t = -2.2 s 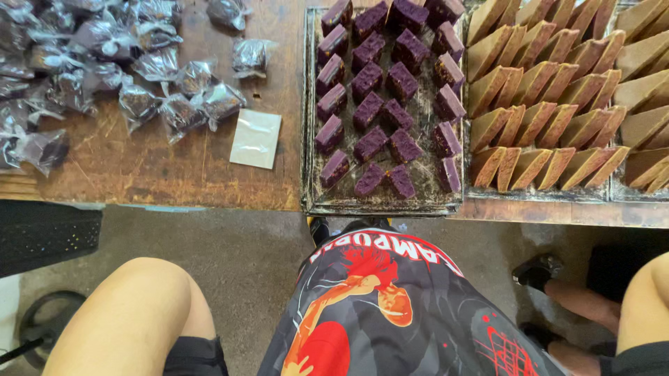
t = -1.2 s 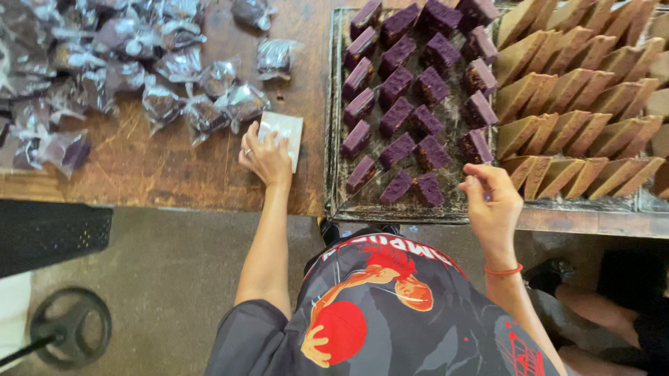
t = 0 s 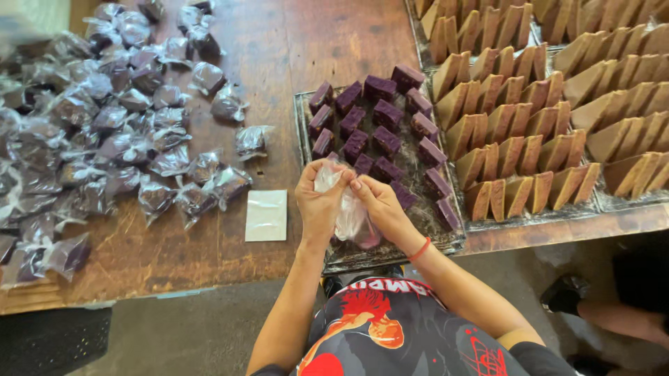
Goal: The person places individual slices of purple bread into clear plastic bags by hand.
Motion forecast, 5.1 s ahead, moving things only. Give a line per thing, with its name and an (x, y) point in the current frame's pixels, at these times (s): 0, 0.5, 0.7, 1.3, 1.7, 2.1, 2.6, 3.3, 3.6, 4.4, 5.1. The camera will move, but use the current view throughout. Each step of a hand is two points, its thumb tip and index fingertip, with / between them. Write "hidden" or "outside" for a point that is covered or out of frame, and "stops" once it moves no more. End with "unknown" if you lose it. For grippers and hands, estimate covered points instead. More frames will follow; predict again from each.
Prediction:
purple bread slice: (432, 153) (432, 153) (432, 153) (432, 153) (421, 145) (400, 126) (371, 149) hidden hidden (349, 164) (351, 171)
clear plastic bag: (355, 204) (379, 184) (379, 181) (361, 185) (357, 168) (354, 152) (362, 162) (341, 153) (341, 155) (339, 153) (349, 163)
bunch of clear plastic bags: (343, 204) (346, 217) (345, 220) (357, 237) (340, 209) (346, 205) (336, 218) (334, 210) (333, 211) (320, 202) (312, 216)
left hand: (349, 171)/(338, 161) (358, 165)/(356, 156) (359, 170)/(358, 156) (355, 184)/(359, 185) (343, 170)/(343, 161) (352, 161)/(348, 134) (362, 167)/(364, 131) (350, 161)/(344, 126) (348, 167)/(343, 130) (334, 158)/(328, 125) (342, 173)/(337, 146)
right hand: (352, 181)/(349, 191) (404, 162)/(404, 168) (397, 163)/(399, 165) (374, 188)/(384, 176) (416, 146)/(431, 134) (412, 131)/(422, 107) (368, 160)/(372, 135) (351, 158)/(348, 135) (350, 167)/(348, 136) (362, 178)/(366, 168) (367, 170)/(376, 162)

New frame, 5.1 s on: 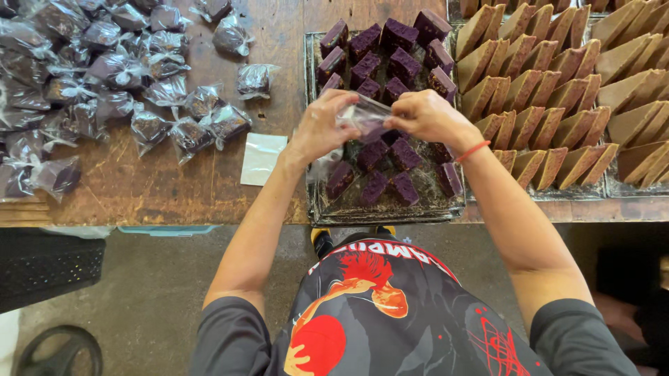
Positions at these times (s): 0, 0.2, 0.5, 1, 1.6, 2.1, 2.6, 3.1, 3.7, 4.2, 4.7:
purple bread slice: (368, 125) (367, 118) (362, 124) (363, 108) (389, 106) (402, 104) (414, 124) (416, 145) (384, 124) (391, 136) (385, 138)
clear plastic bag: (366, 118) (368, 112) (359, 113) (375, 107) (397, 103) (411, 103) (417, 117) (416, 136) (384, 117) (395, 123) (385, 130)
bunch of clear plastic bags: (324, 165) (287, 120) (323, 156) (330, 153) (363, 155) (378, 164) (379, 152) (366, 166) (340, 106) (321, 153) (339, 163)
left hand: (357, 127)/(356, 97) (355, 105)/(353, 101) (366, 102)/(365, 91) (344, 105)/(320, 76) (368, 101)/(361, 92) (372, 112)/(371, 102) (392, 100)/(397, 96) (389, 122)/(393, 114) (376, 117)/(360, 103) (380, 134)/(369, 118) (356, 104)/(357, 102)
right hand: (384, 128)/(394, 120) (392, 115)/(399, 113) (350, 141)/(354, 116) (380, 115)/(380, 109) (406, 118)/(410, 109) (429, 114)/(424, 106) (439, 102)/(434, 95) (410, 107)/(407, 109) (406, 95)/(401, 93) (431, 104)/(427, 111) (416, 84)/(410, 90)

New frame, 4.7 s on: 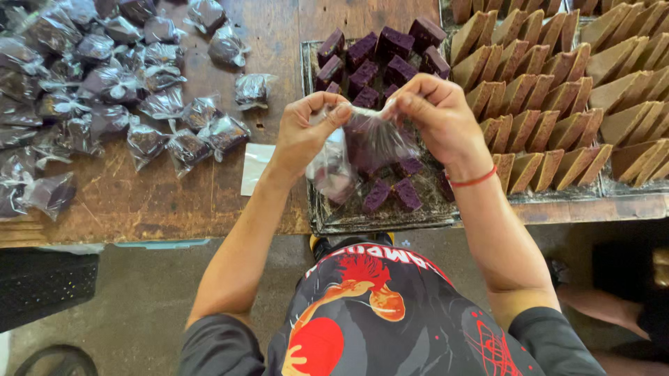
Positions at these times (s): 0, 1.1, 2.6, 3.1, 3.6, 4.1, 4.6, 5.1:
purple bread slice: (376, 144) (370, 172) hidden hidden hidden hidden hidden hidden
purple bread slice: (444, 149) (444, 149) (444, 149) (444, 149) (444, 149) (442, 147) (441, 145) (396, 132)
clear plastic bag: (376, 137) (370, 167) hidden hidden hidden hidden hidden hidden
clear plastic bag: hidden hidden (361, 150) (382, 143) (372, 164) (393, 148) (386, 144) (378, 149)
bunch of clear plastic bags: (331, 170) (286, 129) (352, 165) (355, 174) (365, 192) (371, 156) (355, 185) (359, 179)
left hand: (346, 112)/(348, 110) (357, 142)/(360, 131) (359, 126)/(357, 111) (356, 129)/(359, 126) (358, 150)/(360, 137) (378, 155)/(383, 126) (366, 147)/(369, 127) (383, 136)/(388, 107)
right hand: (405, 91)/(400, 97) (367, 132)/(361, 131) (380, 134)/(371, 134) (414, 124)/(416, 124) (383, 155)/(381, 153) (414, 150)/(401, 138) (433, 147)/(431, 124) (402, 143)/(402, 121)

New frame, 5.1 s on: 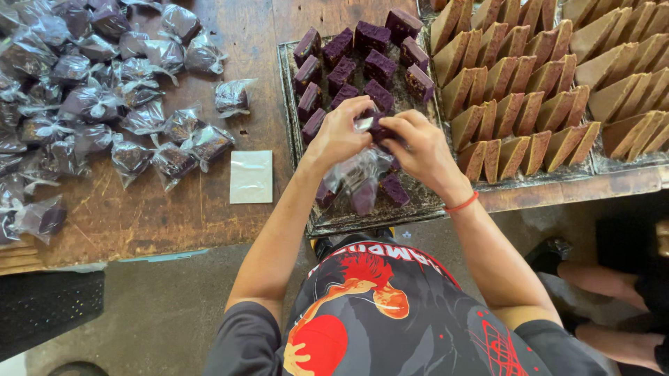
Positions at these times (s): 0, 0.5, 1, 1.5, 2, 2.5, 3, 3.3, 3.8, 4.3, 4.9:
purple bread slice: (380, 128) (373, 135) (366, 140) (361, 145) (375, 163) (361, 159) (265, 116) (144, 96) hidden hidden hidden
purple bread slice: (440, 173) (440, 173) (440, 173) (440, 173) (440, 173) (440, 173) (440, 173) (440, 173) hidden hidden (433, 127)
clear plastic bag: (366, 146) (361, 142) (366, 133) (360, 138) (374, 158) (359, 156) (256, 113) (144, 96) hidden hidden hidden
clear plastic bag: hidden hidden hidden hidden hidden hidden hidden (341, 126) (372, 126) (372, 136) (358, 112)
bunch of clear plastic bags: (350, 178) (354, 181) (272, 131) (327, 126) (351, 190) (345, 192) (225, 126) (319, 149) (340, 171) (362, 190) (331, 97)
left hand: (370, 133)/(373, 103) (363, 139)/(368, 93) (344, 113)/(342, 94) (335, 108)/(334, 106) (361, 134)/(361, 137) (353, 129)/(356, 128) (205, 79)/(202, 83) (327, 124)/(329, 98) (352, 121)/(355, 116) (364, 139)/(364, 142) (355, 120)/(357, 98)
right hand: (389, 138)/(386, 117) (368, 129)/(367, 121) (388, 100)/(386, 106) (389, 106)/(384, 105) (359, 122)/(354, 119) (357, 141)/(355, 134) (371, 132)/(370, 116) (360, 119)/(356, 100) (400, 117)/(401, 120) (379, 146)/(385, 135) (433, 135)/(440, 112)

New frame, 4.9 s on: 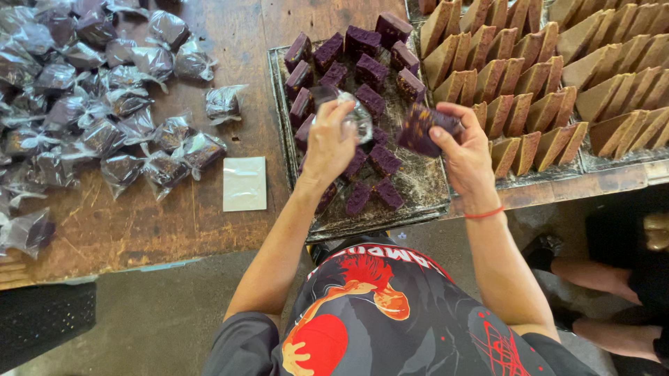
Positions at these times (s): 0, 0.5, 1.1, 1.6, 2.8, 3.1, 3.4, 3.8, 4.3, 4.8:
purple bread slice: (426, 131) (382, 134) (360, 160) (355, 138) (342, 156) hidden hidden hidden hidden hidden
clear plastic bag: (353, 117) (375, 141) (362, 150) (355, 124) (342, 153) hidden hidden hidden hidden hidden
clear plastic bag: hidden hidden hidden hidden hidden hidden (353, 158) (393, 142) (366, 151) (332, 126)
bunch of clear plastic bags: (326, 102) (313, 164) (275, 140) (278, 157) (321, 169) (159, 120) (345, 168) (362, 181) (366, 202) (328, 184)
left hand: (350, 124)/(352, 103) (373, 140)/(379, 97) (354, 123)/(348, 117) (344, 118)/(337, 123) (331, 137)/(330, 137) (193, 105)/(156, 89) (360, 136)/(364, 115) (377, 121)/(372, 109) (348, 147)/(347, 152) (324, 135)/(325, 118)
right hand: (427, 138)/(433, 116) (383, 140)/(381, 116) (386, 129)/(381, 136) (379, 127)/(376, 126) (355, 144)/(354, 138) (351, 148)/(349, 127) (355, 153)/(355, 136) (429, 122)/(420, 129) (387, 138)/(388, 138) (414, 88)/(431, 75)

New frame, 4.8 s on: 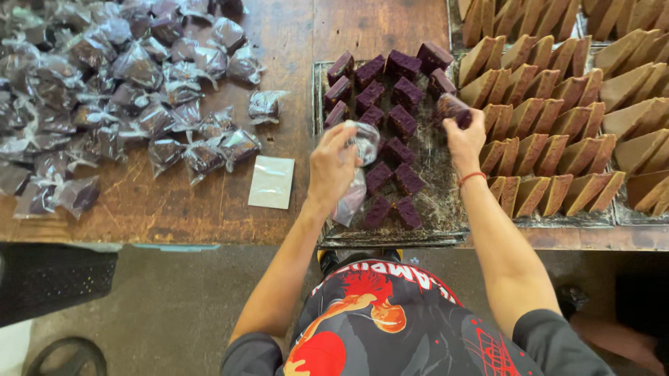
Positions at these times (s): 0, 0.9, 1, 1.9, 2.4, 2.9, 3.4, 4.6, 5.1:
purple bread slice: (454, 110) (381, 133) (376, 134) (397, 170) (382, 157) (407, 186) (378, 118) (379, 183) (288, 126)
clear plastic bag: (362, 142) (369, 147) (374, 137) (394, 163) (382, 151) (404, 181) (376, 113) (380, 183) (289, 125)
bunch of clear plastic bags: (350, 196) (355, 195) (349, 191) (344, 193) (295, 149) (346, 206) (372, 186) (372, 220) (245, 107)
left hand: (353, 149)/(356, 133) (376, 152)/(376, 107) (372, 150)/(373, 100) (365, 143)/(368, 143) (362, 112)/(352, 116) (388, 148)/(390, 165) (337, 114)/(349, 109) (378, 164)/(383, 162) (265, 86)/(229, 65)
right hand: (446, 116)/(465, 105) (382, 129)/(381, 108) (392, 141)/(380, 130) (421, 130)/(416, 133) (408, 127)/(404, 124) (394, 142)/(388, 138) (400, 153)/(405, 106) (388, 163)/(391, 156) (418, 150)/(410, 155)

